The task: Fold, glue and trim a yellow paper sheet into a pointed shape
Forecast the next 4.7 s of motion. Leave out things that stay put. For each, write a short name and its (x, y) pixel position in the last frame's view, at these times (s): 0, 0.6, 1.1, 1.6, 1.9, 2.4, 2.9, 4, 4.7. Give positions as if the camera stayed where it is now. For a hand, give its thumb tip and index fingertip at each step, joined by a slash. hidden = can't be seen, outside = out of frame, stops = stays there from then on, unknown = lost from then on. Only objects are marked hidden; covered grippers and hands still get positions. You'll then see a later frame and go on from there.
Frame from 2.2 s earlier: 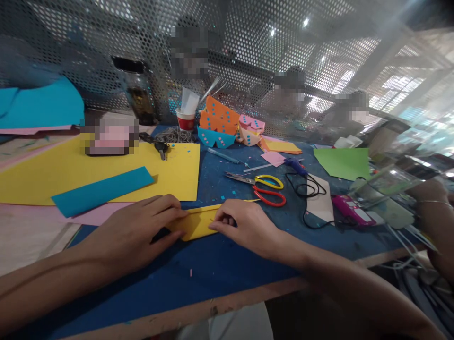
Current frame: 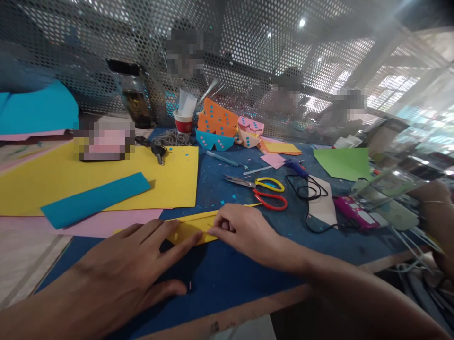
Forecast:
left hand: (182, 280)/(199, 239) (179, 290)/(200, 241) (180, 294)/(201, 243) (178, 286)/(199, 241) (178, 286)/(200, 243) (177, 284)/(200, 243) (179, 288)/(199, 243) stops

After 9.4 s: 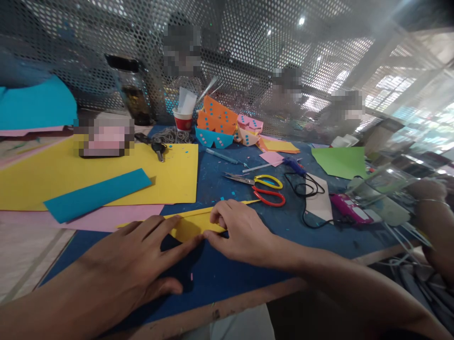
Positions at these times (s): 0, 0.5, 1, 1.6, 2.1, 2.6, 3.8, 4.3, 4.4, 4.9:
left hand: (175, 276)/(200, 238) (178, 282)/(199, 240) (175, 286)/(198, 240) (168, 291)/(191, 245) (164, 288)/(182, 248) (169, 289)/(183, 245) (170, 268)/(188, 239) (185, 209)/(188, 205) (189, 210)/(189, 211) (190, 214)/(184, 217)
right hand: (207, 232)/(213, 225) (210, 234)/(213, 224) (220, 232)/(216, 224) (228, 231)/(221, 225) (230, 230)/(222, 226) (222, 224)/(212, 228) (221, 206)/(221, 210) (220, 208)/(218, 209) (219, 208)/(217, 208) (221, 200)/(217, 199)

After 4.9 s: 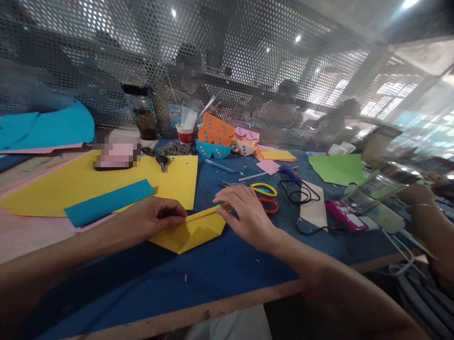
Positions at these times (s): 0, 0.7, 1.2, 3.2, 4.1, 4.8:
folded yellow paper: (192, 230) (199, 216) (198, 220) (193, 204) (199, 214) (199, 216)
left hand: (188, 220)/(183, 224) (194, 215)/(186, 219) (196, 223)/(183, 221) (188, 203)/(187, 203) (193, 216)/(193, 210) (189, 216)/(190, 213)
right hand: (216, 207)/(212, 206) (199, 214)/(211, 213) (198, 216)/(211, 214) (207, 207)/(224, 194) (198, 215)/(216, 214) (202, 206)/(215, 204)

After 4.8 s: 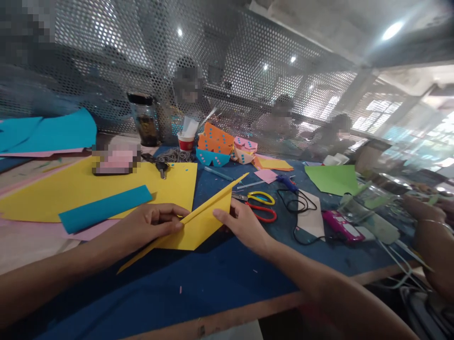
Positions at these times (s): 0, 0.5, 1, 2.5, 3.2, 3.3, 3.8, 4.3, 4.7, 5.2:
folded yellow paper: (197, 224) (197, 235) (196, 238) (195, 223) (203, 206) (203, 204) (202, 202) (194, 211) (182, 195) (174, 190)
left hand: (187, 223)/(187, 220) (186, 231)/(188, 226) (188, 229)/(189, 230) (196, 254)/(191, 243) (182, 225)/(185, 209) (182, 234)/(187, 229) (198, 223)/(191, 227) (202, 224)/(196, 221) (190, 208)/(183, 214) (185, 206)/(178, 207)
right hand: (201, 212)/(214, 211) (217, 196)/(231, 210) (215, 197)/(232, 212) (192, 238)/(207, 220) (208, 206)/(221, 205) (211, 203)/(222, 202) (208, 204)/(216, 206) (196, 220)/(208, 219) (232, 183)/(224, 197) (263, 208)/(255, 199)

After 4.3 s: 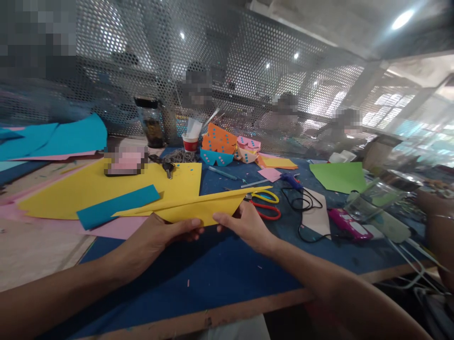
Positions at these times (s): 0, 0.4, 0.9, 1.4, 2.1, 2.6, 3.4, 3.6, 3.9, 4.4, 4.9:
folded yellow paper: (199, 209) (187, 194) (180, 188) (175, 184) (150, 165) (144, 156) (163, 171) stops
red and yellow scissors: (259, 202) (259, 202) (253, 201) (257, 202) (215, 202) (198, 214) (202, 218) (201, 219) (200, 220) (198, 220) (196, 222)
left hand: (207, 221)/(202, 219) (195, 206)/(189, 212) (190, 205)/(184, 205) (187, 201)/(182, 201) (164, 175)/(161, 176) (157, 167)/(151, 168) (173, 179)/(177, 183) (171, 179)/(179, 184) (173, 180)/(179, 184) (176, 180)/(181, 186) (179, 182)/(178, 185)
right hand: (201, 217)/(213, 217) (235, 181)/(227, 195) (267, 207)/(259, 198) (269, 210)/(264, 200) (203, 217)/(221, 220) (186, 227)/(212, 230) (187, 231)/(207, 233) (188, 233)/(207, 233) (188, 231)/(208, 236) (183, 235)/(206, 238) (180, 236)/(205, 239)

